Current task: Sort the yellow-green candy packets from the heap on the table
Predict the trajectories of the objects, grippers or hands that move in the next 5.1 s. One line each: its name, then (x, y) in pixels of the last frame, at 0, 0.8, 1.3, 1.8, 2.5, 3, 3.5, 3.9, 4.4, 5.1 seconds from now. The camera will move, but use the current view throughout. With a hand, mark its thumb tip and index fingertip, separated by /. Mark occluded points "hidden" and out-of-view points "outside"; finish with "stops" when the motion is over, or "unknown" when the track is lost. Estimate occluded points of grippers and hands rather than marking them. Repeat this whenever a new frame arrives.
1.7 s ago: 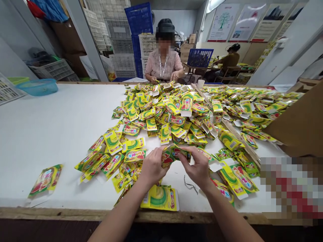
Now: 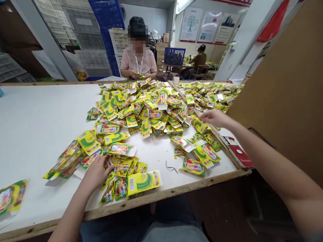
yellow-green candy box: (120, 149) (120, 149) (120, 149) (123, 147) (150, 151) (151, 152) (147, 150) (150, 152) (143, 144) hidden
small yellow candy packet: hidden (145, 147) (152, 146) (164, 135) (160, 145) (157, 146) (150, 143) hidden hidden hidden
small green candy packet: hidden (167, 143) (155, 144) (168, 133) (163, 142) (159, 143) hidden hidden hidden hidden
right hand: (201, 118)/(199, 118) (169, 137)/(168, 137) (153, 147)/(150, 148) (163, 136)/(164, 135) (161, 148)/(159, 147) (155, 148)/(156, 145) (153, 146)/(153, 146) (148, 157)/(150, 163) (152, 145)/(155, 139) (203, 121)/(203, 121)

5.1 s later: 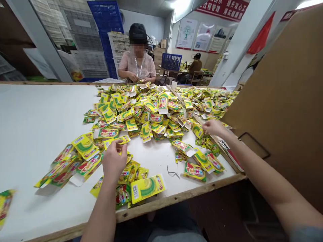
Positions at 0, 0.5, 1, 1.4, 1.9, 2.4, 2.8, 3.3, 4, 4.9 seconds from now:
yellow-green candy box: (117, 141) (117, 141) (117, 141) (117, 141) (117, 141) (119, 141) (135, 139) (145, 154) (146, 157) (146, 156)
small yellow candy packet: (123, 155) (123, 154) (140, 150) (153, 158) (148, 154) (159, 143) (166, 137) (155, 145) (154, 148) hidden
small green candy packet: hidden hidden hidden (159, 153) (153, 152) (165, 143) (173, 137) (162, 145) (159, 147) hidden
left hand: (125, 145)/(122, 142) (127, 153)/(126, 152) (141, 148)/(140, 148) (155, 153)/(154, 153) (148, 148)/(147, 150) (129, 146)/(123, 141) (135, 143)/(130, 135) (147, 157)/(141, 149) (147, 162)/(145, 151) (143, 162)/(142, 150)
right hand: (203, 126)/(203, 125) (195, 141)/(198, 140) unknown

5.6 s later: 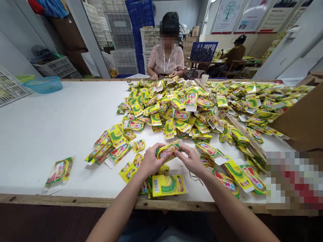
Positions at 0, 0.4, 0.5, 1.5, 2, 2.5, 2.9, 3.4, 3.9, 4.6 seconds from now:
yellow-green candy box: (170, 128) (170, 128) (170, 128) (170, 128) (170, 128) (170, 128) (170, 128) (170, 128) (170, 128) (184, 125)
small yellow candy packet: (139, 146) (139, 146) (139, 146) (139, 146) (139, 146) (141, 143) (188, 173) (185, 169) (192, 169) (221, 176)
small green candy packet: hidden hidden hidden hidden (242, 151) (257, 153) (199, 172) (194, 172) (195, 169) (224, 174)
left hand: (170, 153)/(168, 148) (171, 154)/(167, 150) (171, 153)/(168, 150) (157, 142)/(151, 134) (134, 138)/(133, 134) (141, 145)/(142, 140) (187, 170)/(186, 168) (184, 165)/(181, 165) (188, 166)/(182, 170) (177, 127)/(180, 121)
right hand: (173, 150)/(170, 151) (170, 156)/(165, 155) (169, 155)/(166, 154) (256, 114)/(255, 116) (244, 156)/(246, 158) (259, 156)/(250, 150) (207, 171)/(203, 174) (193, 171)/(187, 166) (197, 169)/(188, 167) (219, 175)/(211, 172)

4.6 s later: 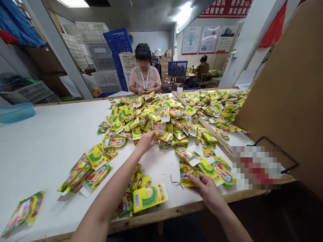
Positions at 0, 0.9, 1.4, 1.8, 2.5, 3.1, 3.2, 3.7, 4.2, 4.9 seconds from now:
yellow-green candy box: (161, 134) (153, 171) (153, 170) (150, 168) (160, 167) hidden hidden hidden hidden hidden
small yellow candy packet: (188, 175) (162, 164) (155, 160) (151, 158) hidden hidden hidden hidden hidden hidden
small green candy packet: (194, 173) (170, 162) (161, 158) hidden hidden hidden hidden hidden hidden hidden
small green candy packet: hidden hidden hidden hidden hidden hidden hidden hidden (202, 143) (177, 158)
left hand: (156, 138)/(158, 132) (157, 176)/(152, 162) (154, 174)/(152, 160) (156, 172)/(150, 158) (158, 173)/(158, 167) (152, 165)/(151, 159) (152, 165)/(151, 159) (151, 163)/(151, 161) (151, 144)/(152, 139) (148, 158)/(151, 159)
right hand: (190, 175)/(186, 174) (166, 166)/(164, 168) (153, 161)/(155, 165) (154, 160)/(155, 159) (162, 166)/(169, 145) unknown

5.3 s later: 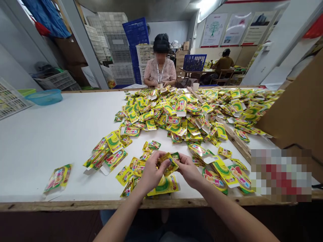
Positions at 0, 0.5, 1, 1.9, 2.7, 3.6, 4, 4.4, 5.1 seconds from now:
yellow-green candy box: (176, 137) (176, 137) (178, 135) (172, 160) (171, 157) (243, 98) hidden hidden hidden
small yellow candy packet: (168, 163) (190, 175) (210, 166) (179, 152) hidden hidden hidden hidden hidden
small green candy packet: (174, 159) (198, 171) (219, 164) (184, 151) hidden hidden hidden hidden hidden
small yellow candy packet: hidden hidden hidden hidden hidden hidden (148, 145) (152, 140) (176, 143)
small green candy packet: (154, 145) (154, 145) (154, 145) (154, 145) (154, 145) (154, 145) (154, 144) (168, 146) (182, 142)
left hand: (169, 160)/(168, 158) (172, 143)/(175, 139) (176, 134)/(177, 128) (176, 163)/(170, 153) (172, 164)/(169, 152) (152, 145)/(150, 141) (149, 148)/(146, 145) (152, 144)/(153, 142) (164, 138)/(158, 134)
right hand: (172, 159)/(170, 159) (191, 174)/(188, 173) (210, 164)/(206, 161) (177, 155)/(179, 156) (166, 163)/(170, 164) (243, 104)/(261, 96) (154, 146)/(153, 143) (165, 146)/(167, 144) (176, 142)/(175, 141)

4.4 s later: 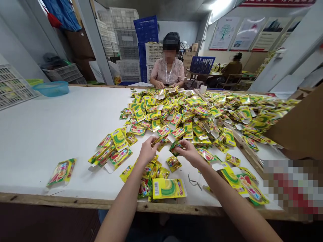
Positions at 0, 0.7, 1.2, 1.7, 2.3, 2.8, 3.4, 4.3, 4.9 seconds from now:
yellow-green candy box: (163, 131) (163, 132) (170, 142) (165, 143) (170, 153) (174, 153) (174, 153) hidden hidden
small yellow candy packet: (159, 141) (184, 146) (179, 158) (182, 147) (174, 144) (175, 142) hidden hidden hidden
small green candy packet: (176, 148) (192, 145) (186, 153) (190, 147) (182, 142) hidden hidden hidden hidden
left hand: (159, 144)/(159, 142) (171, 139)/(165, 135) (168, 140)/(168, 137) (173, 148)/(163, 140) (172, 156)/(167, 147) (175, 158)/(170, 148) (175, 160)/(171, 150) (154, 149)/(148, 148) (161, 149)/(160, 147)
right hand: (173, 148)/(174, 146) (184, 144)/(182, 144) (182, 153)/(178, 150) (183, 150)/(180, 148) (180, 145)/(178, 144) (175, 145)/(177, 143) (170, 157)/(172, 160) unknown

